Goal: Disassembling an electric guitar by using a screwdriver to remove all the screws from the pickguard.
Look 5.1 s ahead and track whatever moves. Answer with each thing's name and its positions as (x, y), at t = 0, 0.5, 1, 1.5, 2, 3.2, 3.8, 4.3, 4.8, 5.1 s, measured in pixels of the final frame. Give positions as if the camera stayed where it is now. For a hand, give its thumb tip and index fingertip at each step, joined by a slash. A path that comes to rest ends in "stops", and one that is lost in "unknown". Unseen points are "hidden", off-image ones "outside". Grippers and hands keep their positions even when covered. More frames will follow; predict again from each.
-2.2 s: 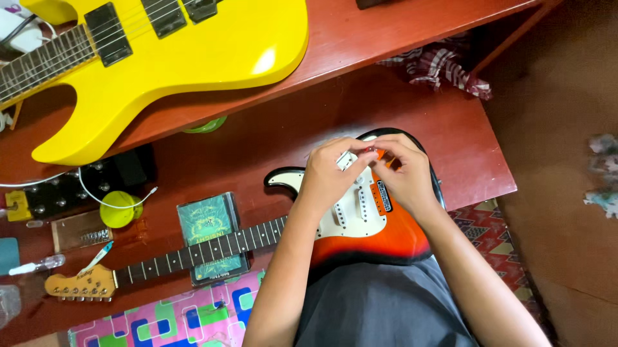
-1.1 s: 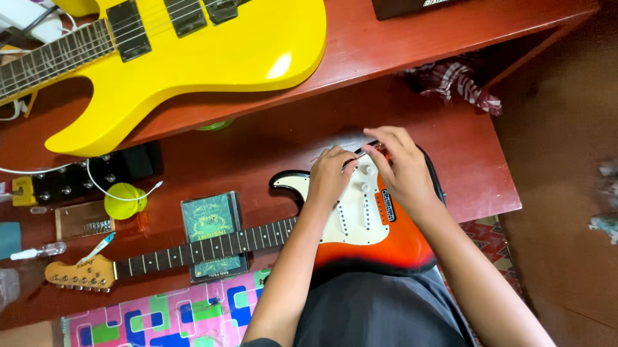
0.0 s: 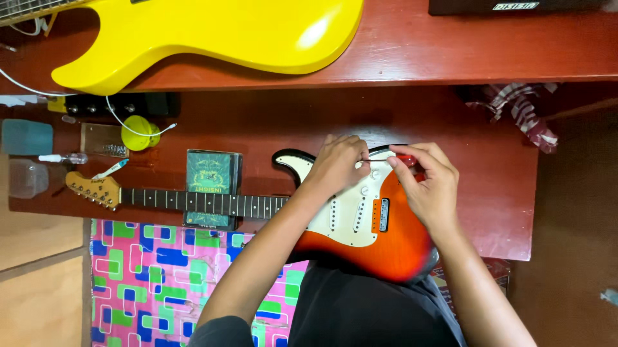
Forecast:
red-handled screwdriver: (394, 160) (414, 168) (264, 193) (247, 218) (245, 213) (401, 209) (403, 206) (402, 207) (399, 200) (398, 199)
left hand: (368, 166)/(362, 164) (318, 188)/(317, 185) (213, 193)/(214, 191) (194, 175)/(193, 174) (201, 175)/(200, 173) (366, 213)/(367, 208) (376, 208)/(374, 206) (376, 207)/(375, 207) (373, 208)/(376, 206) (370, 209)/(376, 205)
right hand: (391, 158)/(394, 147) (436, 156)/(425, 155) (257, 193)/(254, 198) (244, 218)/(243, 216) (240, 217)/(244, 207) (393, 209)/(393, 215) (394, 205)/(395, 215) (393, 206)/(396, 215) (393, 200)/(396, 211) (395, 201)/(397, 211)

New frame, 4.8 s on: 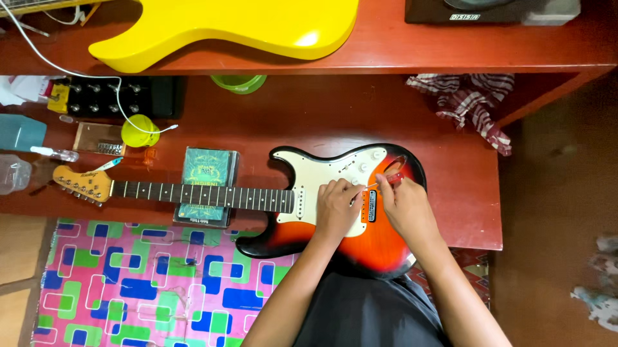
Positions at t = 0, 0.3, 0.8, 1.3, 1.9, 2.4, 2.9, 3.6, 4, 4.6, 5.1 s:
red-handled screwdriver: (385, 181) (385, 181) (385, 181) (380, 176) (374, 168) (383, 173) (391, 174) (384, 173) stops
left hand: (362, 193)/(364, 191) (359, 194)/(364, 190) (357, 194)/(361, 190) (386, 173)/(402, 166) (385, 172)/(374, 169) (393, 178)/(388, 164) (394, 177)/(397, 166) (391, 180)/(390, 169) (389, 176)/(395, 163) (392, 172)/(389, 164) (401, 173)/(389, 167)
right hand: (380, 178)/(383, 191) (383, 177)/(383, 191) (379, 178)/(379, 187) (379, 184)/(376, 184) (378, 181)/(374, 174) (382, 185)/(378, 169) (391, 188)/(390, 164) (386, 181)/(382, 164) (385, 177)/(387, 157) (378, 185)/(378, 163) (375, 175)/(383, 164)

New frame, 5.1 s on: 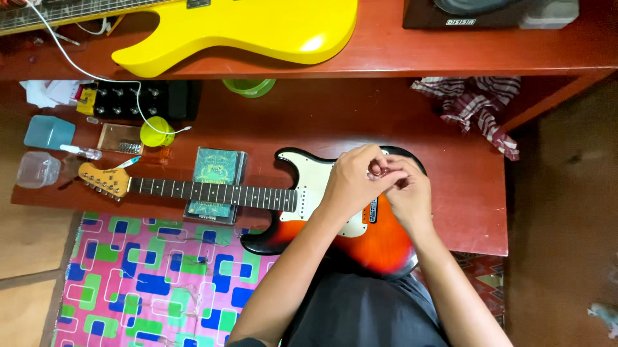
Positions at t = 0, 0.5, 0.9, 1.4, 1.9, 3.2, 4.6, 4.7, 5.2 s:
red-handled screwdriver: (384, 171) (384, 166) (387, 175) (382, 177) (361, 169) (291, 205) (338, 226) (336, 225) (330, 218)
left hand: (397, 174)/(386, 168) (390, 169)/(384, 156) (364, 196)/(367, 194) (366, 194)/(364, 193) (283, 185)/(280, 184) (207, 160)/(207, 162) (314, 223)/(314, 226) (313, 223)/(312, 224) (322, 213)/(329, 209)
right hand: (375, 177)/(383, 166) (380, 173)/(382, 164) (388, 173)/(381, 164) (376, 175)/(385, 159) (379, 157)/(364, 157) (303, 200)/(304, 197) (331, 220)/(332, 222) (331, 219)/(332, 221) (329, 221)/(325, 216)

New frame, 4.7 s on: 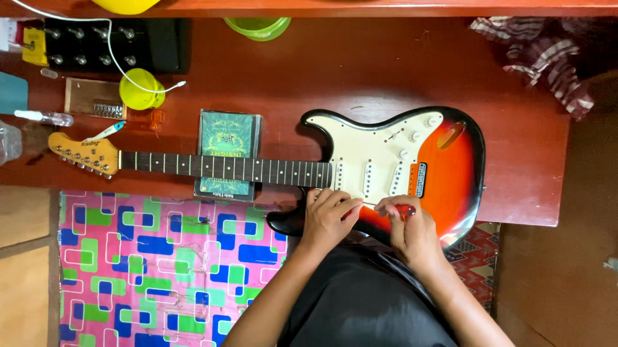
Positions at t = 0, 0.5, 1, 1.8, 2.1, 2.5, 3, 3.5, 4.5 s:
red-handled screwdriver: (392, 209) (399, 209) (395, 202) (391, 202) (386, 201) (385, 201) (385, 201) (386, 202) (324, 153)
left hand: (360, 204)/(359, 206) (399, 209)/(410, 204) (402, 211)/(401, 197) (399, 209)/(401, 202) (399, 215)/(398, 202) (395, 217)/(395, 203) (375, 201)/(386, 189) (364, 203)/(364, 201) (251, 168)/(253, 162)
right hand: (390, 205)/(389, 206) (389, 208)/(384, 202) (388, 208)/(389, 186) (381, 210)/(386, 191) (381, 210)/(385, 187) (385, 211)/(391, 193) (384, 210)/(396, 187) (377, 205)/(390, 182) (308, 148)/(308, 141)

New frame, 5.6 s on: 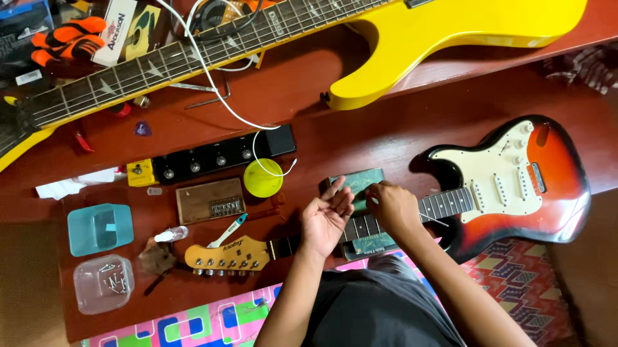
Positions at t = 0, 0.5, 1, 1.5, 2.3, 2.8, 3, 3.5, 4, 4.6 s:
red-handled screwdriver: (417, 213) (376, 194) hidden hidden hidden (411, 202) (410, 202) (382, 186) (413, 226) (419, 217)
bunch of small metal screws: hidden hidden hidden hidden hidden hidden hidden hidden (337, 215) (315, 217)
left hand: (328, 203)/(341, 181) (331, 206)/(347, 181) (331, 208)/(349, 182) (329, 206)/(347, 184) (317, 208)/(348, 187) (337, 203)/(354, 187) (327, 196)/(350, 187) (321, 193)/(341, 180) (325, 188)/(348, 182) (300, 192)/(324, 184)
right hand: (369, 199)/(371, 198) (365, 200)/(370, 196) (360, 203)/(368, 197) (360, 200)/(366, 195) (364, 200)/(366, 196) (367, 198)/(362, 193) (365, 199)/(362, 193) (364, 200)/(367, 196) (350, 213)/(348, 208) (359, 212)/(365, 201)

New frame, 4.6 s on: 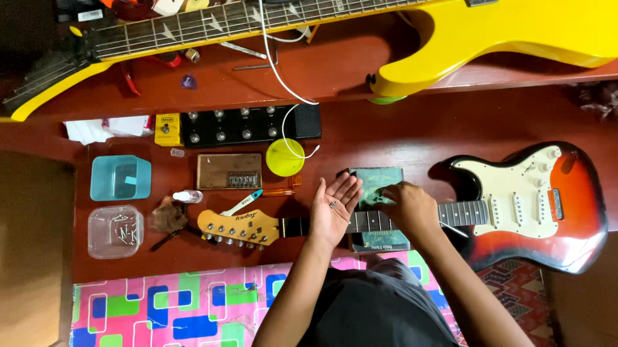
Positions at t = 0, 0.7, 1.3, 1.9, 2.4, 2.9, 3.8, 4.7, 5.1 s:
red-handled screwdriver: (437, 221) (434, 209) hidden hidden (431, 222) (425, 220) (398, 247) (115, 270) (158, 258)
bunch of small metal screws: (332, 204) (337, 203) (343, 200) (352, 204) (329, 210) (327, 210) hidden hidden hidden
left hand: (322, 177)/(347, 174) (326, 178)/(353, 173) (332, 176)/(360, 170) (342, 176)/(368, 174) (318, 182)/(341, 179) (316, 182)/(340, 177) (318, 189)/(338, 190) (112, 222)/(116, 227) (111, 227)/(114, 236)
right hand: (377, 207)/(385, 197) (382, 202)/(384, 197) (387, 197)/(391, 190) (367, 203)/(376, 205) (378, 198)/(382, 197) (372, 196)/(378, 195) (335, 237)/(337, 227) (101, 269)/(99, 270) (143, 263)/(148, 244)

